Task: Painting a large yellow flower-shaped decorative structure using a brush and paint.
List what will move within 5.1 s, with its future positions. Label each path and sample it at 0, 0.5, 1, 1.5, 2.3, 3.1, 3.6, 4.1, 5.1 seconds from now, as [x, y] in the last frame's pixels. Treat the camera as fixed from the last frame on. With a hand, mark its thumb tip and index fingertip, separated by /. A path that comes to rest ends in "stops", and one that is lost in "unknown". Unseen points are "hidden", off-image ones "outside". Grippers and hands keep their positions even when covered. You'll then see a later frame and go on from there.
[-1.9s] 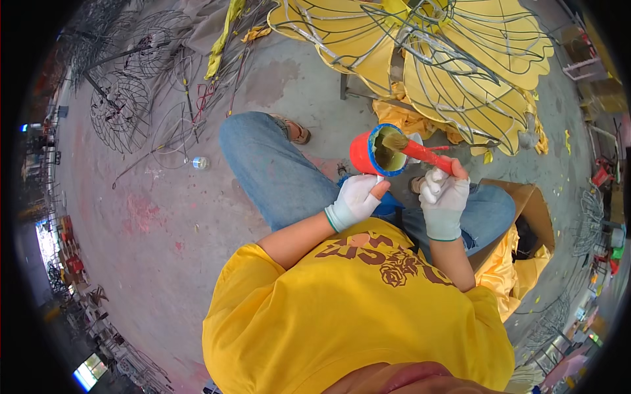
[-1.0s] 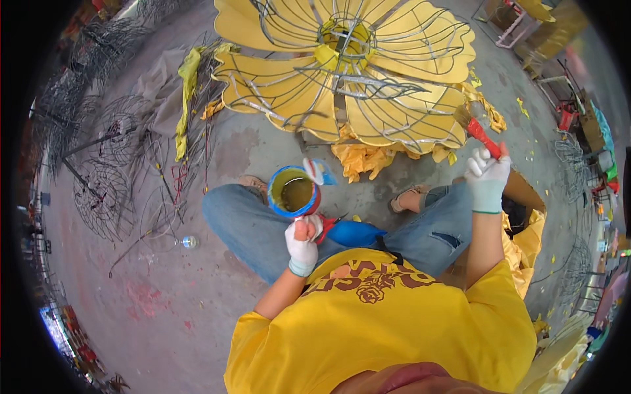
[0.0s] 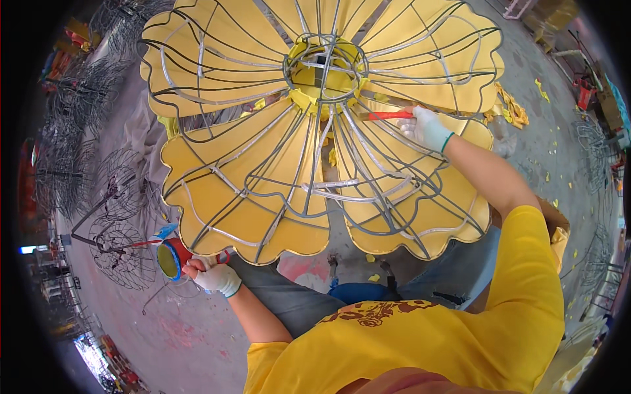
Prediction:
red-handled paintbrush: [386, 115] [373, 110] [375, 104] [383, 98] [379, 105] [379, 105] [375, 103] [376, 104] [362, 122]
red paint cup with blue rim: [175, 259] [174, 256] [173, 254] [173, 254] [173, 255] [174, 250] stops
left hand: [182, 268]/[202, 272] [180, 265]/[195, 266] [180, 265]/[192, 260] [181, 264]/[190, 256] [180, 265]/[191, 259] [183, 262]/[192, 254] [187, 255]/[197, 252] [192, 254]/[194, 246] [188, 259]/[192, 248]
right hand: [409, 109]/[402, 112] [394, 103]/[386, 105] [393, 98]/[387, 102] [406, 94]/[400, 100] [399, 100]/[394, 103] [396, 106]/[393, 107] [393, 100]/[388, 103] [394, 103]/[390, 105] [378, 117]/[371, 123]

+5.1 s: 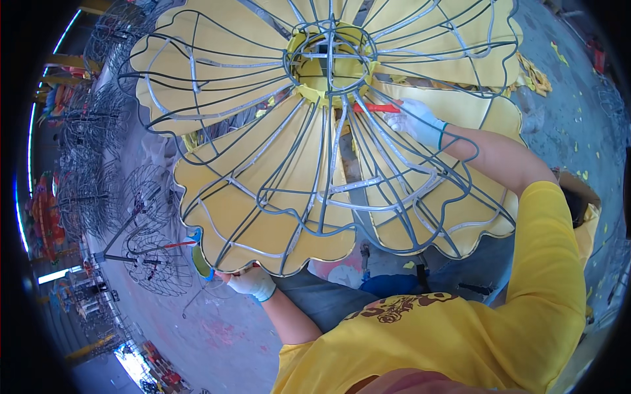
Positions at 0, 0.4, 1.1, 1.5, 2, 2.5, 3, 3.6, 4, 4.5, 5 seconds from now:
red-handled paintbrush: [379, 107] [379, 104] [377, 106] [390, 103] [383, 104] [378, 104] [404, 82] [391, 97] [405, 82] [397, 83] [409, 83]
left hand: [217, 270]/[219, 259] [215, 271]/[218, 262] [213, 273]/[223, 266] [213, 274]/[221, 267] [213, 272]/[221, 263] [219, 273]/[220, 256] [215, 273]/[223, 263] [217, 273]/[230, 269] [215, 275]/[234, 277] [215, 278]/[237, 281] [216, 283]/[237, 284]
right hand: [395, 100]/[388, 107] [397, 96]/[392, 100] [393, 99]/[388, 104] [411, 94]/[406, 101] [401, 99]/[397, 104] [396, 95]/[391, 99] [425, 81]/[419, 83] [414, 91]/[410, 92] [415, 91]/[414, 87] [413, 91]/[410, 84] [425, 91]/[421, 88]

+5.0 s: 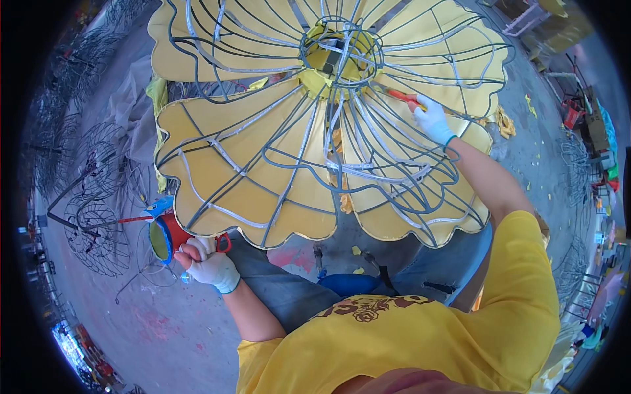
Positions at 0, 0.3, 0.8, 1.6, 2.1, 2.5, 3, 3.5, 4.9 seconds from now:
red-handled paintbrush: [400, 96] [429, 111] [393, 94] [436, 109] [429, 107] [426, 108] [475, 119] [459, 106] [461, 106]
right hand: [413, 105]/[409, 102] [438, 118]/[437, 113] [405, 100]/[401, 96] [446, 118]/[446, 113] [437, 115]/[439, 110] [434, 116]/[433, 110] [495, 118]/[491, 117] [479, 97]/[477, 100] [478, 101]/[476, 108]

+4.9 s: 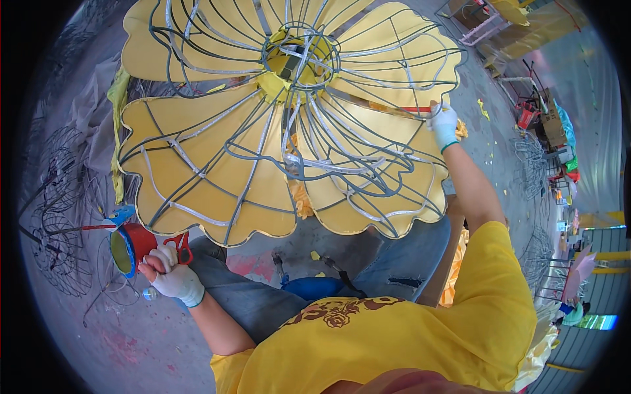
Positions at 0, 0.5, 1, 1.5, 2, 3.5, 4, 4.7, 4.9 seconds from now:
red-handled paintbrush: [414, 109] [388, 110] [432, 119] [430, 263] [276, 339] [338, 336] [346, 288] [469, 179] [455, 145]
red paint cup with blue rim: [132, 249] [131, 252] [130, 254] [208, 273] [257, 288] [298, 287] [296, 287] [200, 310] [171, 301]
red-handled scissors: [180, 246] [179, 248] [177, 249] [259, 299] hidden hidden hidden [258, 326] [231, 311]
right hand: [431, 104]/[429, 110] [399, 107]/[400, 111] [449, 111]/[447, 116] [494, 274]/[482, 259] [290, 341]/[285, 332] [364, 338]/[364, 333] [404, 283]/[387, 275] [493, 194]/[484, 188] [476, 155]/[468, 149]

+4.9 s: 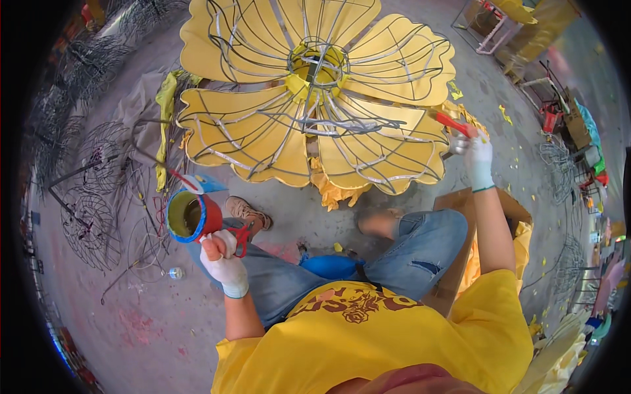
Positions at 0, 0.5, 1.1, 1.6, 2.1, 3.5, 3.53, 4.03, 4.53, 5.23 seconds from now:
red-handled paintbrush: [451, 122] [389, 106] [362, 97] [388, 106] [395, 104] [427, 108] [429, 107] [430, 105] [445, 109] [456, 118]
red paint cup with blue rim: [193, 217] [171, 192] [174, 189] [177, 187] [181, 187] stops
red-handled scissors: [241, 236] [213, 194] [215, 194] [217, 194] [221, 194] [224, 195] stops
left hand: [202, 239]/[222, 254] [182, 204]/[201, 217] unknown
right hand: [471, 128]/[464, 125] [400, 109]/[398, 106] [374, 100]/[371, 98] [400, 110]/[395, 107] [407, 108]/[403, 104] [438, 105]/[437, 107] [439, 104]/[438, 107] [439, 101]/[440, 105] [456, 103]/[457, 105] [469, 110]/[468, 112]

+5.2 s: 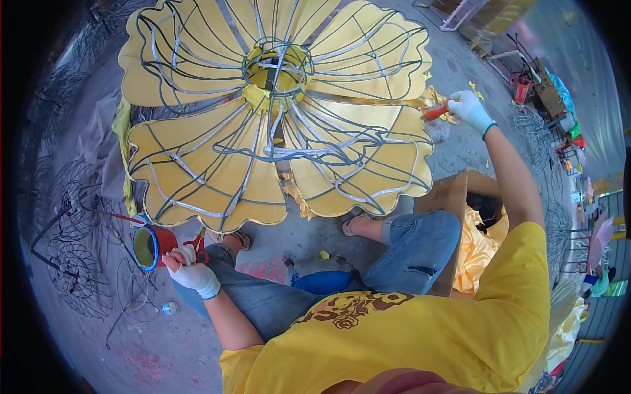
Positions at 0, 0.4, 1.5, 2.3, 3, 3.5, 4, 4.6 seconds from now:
red-handled paintbrush: [436, 112] [443, 128] [448, 109] [432, 104] [422, 97] [412, 103] [427, 104] [410, 99]
right hand: [450, 103]/[449, 104] [462, 126]/[458, 126] [467, 111]/[464, 110] [441, 99]/[445, 98] [429, 98]/[431, 93] [418, 103]/[419, 99] [435, 104]/[435, 102] [424, 98]/[421, 95]

